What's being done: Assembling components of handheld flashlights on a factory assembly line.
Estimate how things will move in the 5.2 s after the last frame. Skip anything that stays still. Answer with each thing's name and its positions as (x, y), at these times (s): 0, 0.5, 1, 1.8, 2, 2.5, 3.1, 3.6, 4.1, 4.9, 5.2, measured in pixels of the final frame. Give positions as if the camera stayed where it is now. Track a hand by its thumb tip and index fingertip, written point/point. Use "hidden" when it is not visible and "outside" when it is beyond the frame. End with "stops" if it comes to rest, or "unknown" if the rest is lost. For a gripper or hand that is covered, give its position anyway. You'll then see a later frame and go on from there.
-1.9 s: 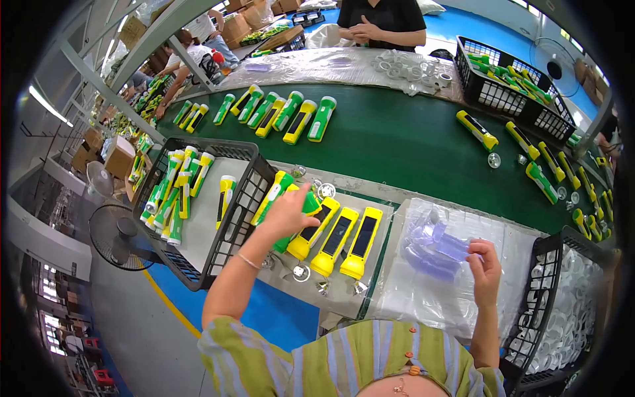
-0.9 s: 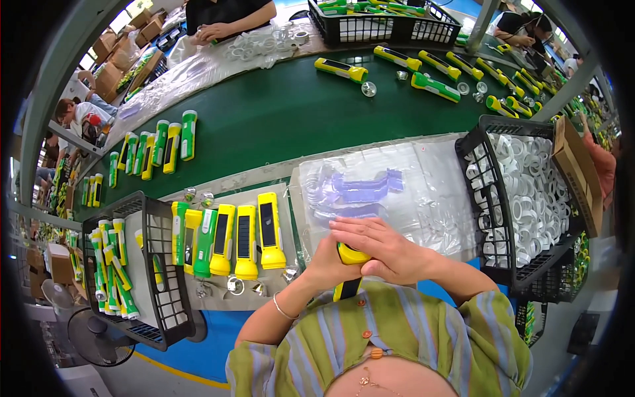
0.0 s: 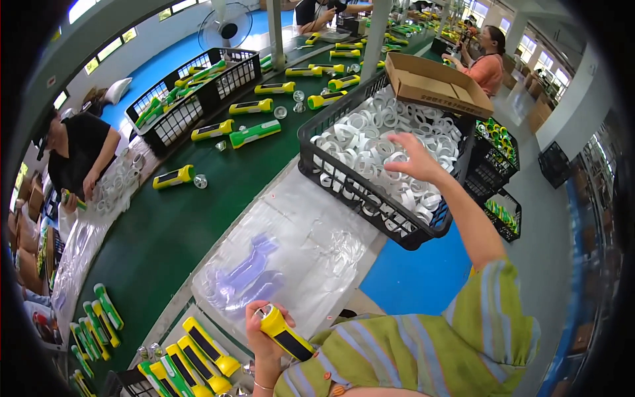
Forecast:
white plastic ring: hidden hidden hidden hidden hidden (294, 259) (294, 259) (294, 259) (294, 259) (264, 322) (269, 309)
handful of white plastic rings: hidden (361, 157) (363, 156) (281, 219) (291, 227) stops
clear round lens: hidden hidden hidden hidden hidden hidden (280, 271) (277, 319) (272, 325) hidden hidden
left hand: (255, 317)/(264, 304) (248, 319)/(256, 305) (242, 318)/(254, 307) (244, 325)/(253, 313) (246, 325)/(254, 314) (251, 334)/(259, 316) (261, 336)/(268, 315) (271, 331)/(272, 309) (277, 333)/(271, 315) (271, 328)/(269, 303) (280, 324)/(268, 297)
right hand: (389, 167)/(390, 136) (364, 174)/(352, 150) (363, 172)/(357, 151) (316, 241)/(287, 221) (323, 236)/(290, 204) (289, 199)/(284, 176) (291, 285)/(275, 268) (295, 313)/(287, 307) (297, 328)/(283, 316) (286, 331)/(268, 319) (279, 320)/(261, 298)

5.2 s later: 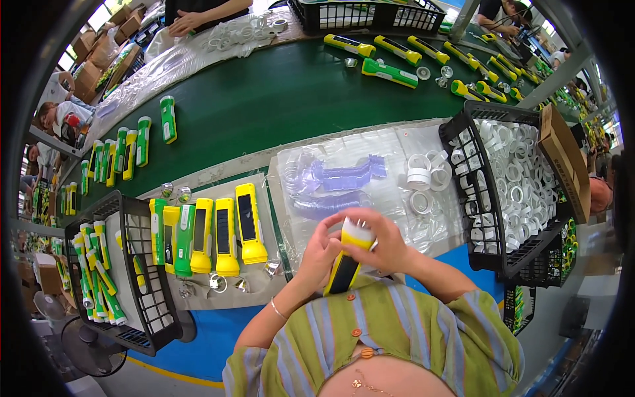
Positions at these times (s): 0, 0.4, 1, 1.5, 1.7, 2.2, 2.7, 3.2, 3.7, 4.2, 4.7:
yellow and green flashlight: (347, 260) (358, 241) (341, 211) (351, 217) (350, 220) (357, 227) (358, 228) (359, 250) (346, 244) (350, 213) (361, 203)
white plastic ring: (358, 229) (392, 198) (379, 182) (386, 186) (381, 183) (382, 178) (383, 181) (394, 206) (383, 218) (401, 201) (400, 202)
left hand: (346, 250)/(343, 216) (348, 267)/(339, 225) (331, 246)/(329, 204) (339, 247)/(334, 208) (335, 242)/(339, 223) (324, 237)/(357, 235) (349, 265)/(358, 234) (324, 285)/(368, 264) (328, 270)/(330, 248) (339, 242)/(344, 227) (363, 255)/(360, 212)
right hand: (347, 246)/(351, 213) (377, 210)/(382, 176) (384, 188)/(370, 166) (378, 178)/(369, 176) (388, 170)/(366, 177) (389, 167)/(365, 177) (388, 170)/(365, 177) (401, 207)/(378, 192) (379, 229)/(376, 207) (399, 204)/(417, 176) (365, 243)/(354, 218)

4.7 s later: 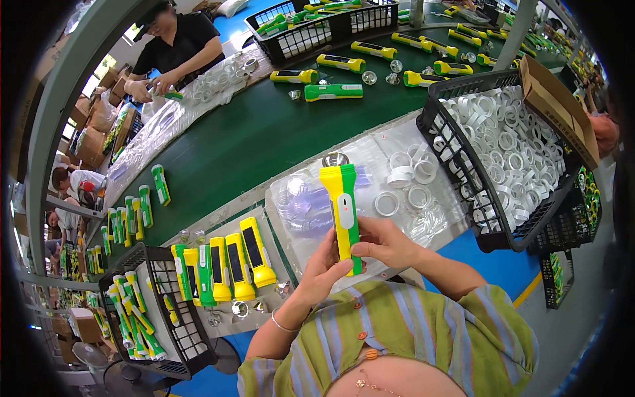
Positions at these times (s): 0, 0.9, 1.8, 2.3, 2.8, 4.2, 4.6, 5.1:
yellow and green flashlight: (343, 213) (344, 202) (520, 54) hidden hidden hidden hidden hidden
green and yellow flashlight: (333, 92) (333, 92) (333, 92) (333, 92) (333, 92) (314, 282) (302, 287) (320, 286)
left hand: (352, 261)/(346, 222) (350, 244)/(349, 217) (308, 230)/(293, 210) (287, 237)/(279, 228) (306, 228)/(302, 223) (336, 267)/(330, 230) (333, 277)/(322, 240) (357, 283)/(353, 240)
right hand: (353, 250)/(341, 228) (360, 216)/(346, 208) (572, 98)/(581, 75) unknown

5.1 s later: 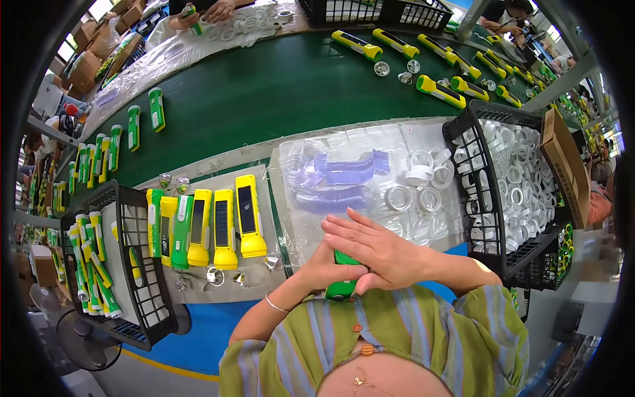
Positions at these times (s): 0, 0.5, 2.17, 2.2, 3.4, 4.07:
green and yellow flashlight: (343, 275) (330, 268) (339, 265) (338, 265) (346, 261) (350, 205)
white plastic ring: (399, 198) (399, 198) (361, 220) (362, 220) (356, 233) (384, 175)
clear round lens: hidden (365, 200) (347, 236) (346, 236) hidden hidden
left hand: (362, 274)/(363, 227) (329, 247)/(340, 232) (337, 239)/(344, 228) (337, 238)/(345, 226) (343, 241)/(343, 219) (341, 237)/(340, 205)
right hand: (357, 298)/(329, 231) (369, 217)/(370, 200) (376, 223)/(357, 201) (374, 222)/(357, 201) (346, 257)/(347, 227) (378, 190)/(380, 164)

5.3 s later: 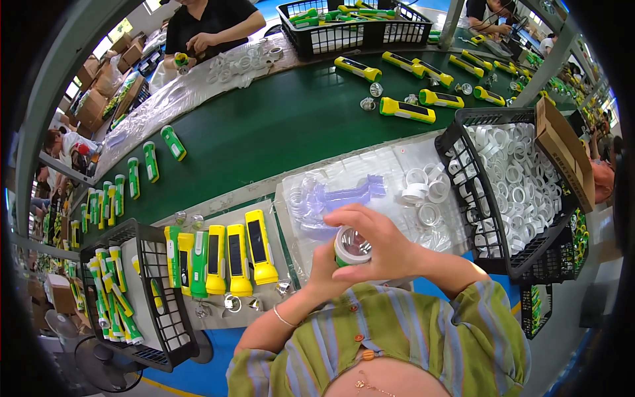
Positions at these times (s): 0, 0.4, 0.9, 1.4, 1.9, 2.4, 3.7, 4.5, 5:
green and yellow flashlight: (350, 254) (351, 284) (357, 285) (348, 239) (336, 190) (231, 132) (214, 140) stops
yellow and green flashlight: (407, 110) (407, 110) (407, 110) (407, 110) (407, 110) (384, 109) (345, 290) (351, 287) (341, 278)
white plastic ring: (353, 244) (351, 284) (358, 283) (365, 188) (353, 133) (226, 108) (212, 118) stops
clear round lens: (353, 242) (352, 281) (358, 281) hidden hidden hidden hidden hidden hidden
clear round lens: hidden hidden hidden hidden hidden hidden hidden (351, 265) (337, 253)
left hand: (369, 267)/(359, 235) (362, 306)/(357, 261) (360, 302)/(363, 264) (353, 285)/(361, 254) (332, 219)/(334, 208) (250, 150)/(232, 135) (362, 278)/(361, 242) (351, 274)/(354, 255) (332, 257)/(336, 244)
right hand: (338, 264)/(330, 229) (350, 306)/(320, 267) (356, 282)/(333, 275) (359, 187)/(342, 187) (349, 128)/(328, 138) (391, 123)/(389, 104) (358, 304)/(331, 247) (363, 283)/(358, 266) (417, 231)/(424, 224)

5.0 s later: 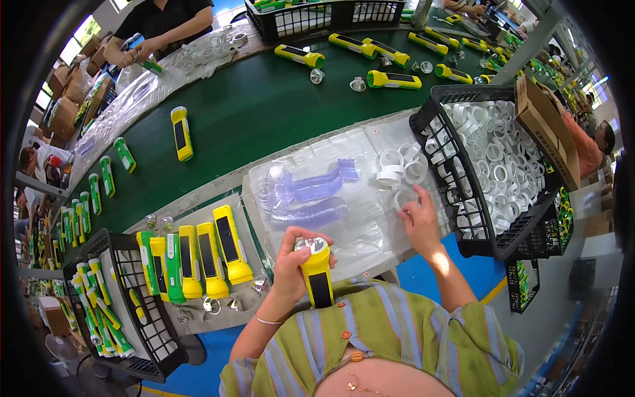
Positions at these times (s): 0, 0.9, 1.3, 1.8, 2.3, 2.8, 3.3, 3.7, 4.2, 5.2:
yellow and green flashlight: (317, 274) (326, 261) (333, 251) (328, 221) (335, 233) (214, 114) (193, 133) stops
yellow and green flashlight: (394, 79) (394, 79) (394, 79) (394, 79) (394, 79) (386, 85) (313, 96) (357, 245) (351, 297) (300, 191)
white plastic ring: (407, 200) (336, 225) (361, 211) (363, 196) (355, 191) (211, 90) (190, 109) stops
left hand: (307, 250)/(311, 236) (334, 260)/(316, 223) (321, 268)/(322, 231) (313, 250)/(315, 217) (334, 273)/(334, 255) (222, 145)/(202, 126) (279, 126)/(272, 115) (313, 243)/(321, 203) (344, 281)/(351, 253) (292, 208)/(293, 182)
right hand: (397, 215)/(403, 208) (330, 236)/(328, 213) (354, 223)/(352, 189) (357, 178)/(348, 188) (357, 180)/(341, 187) (370, 85)/(374, 68) (306, 120)/(320, 105) (311, 214)/(309, 163) (324, 272)/(293, 250) unknown

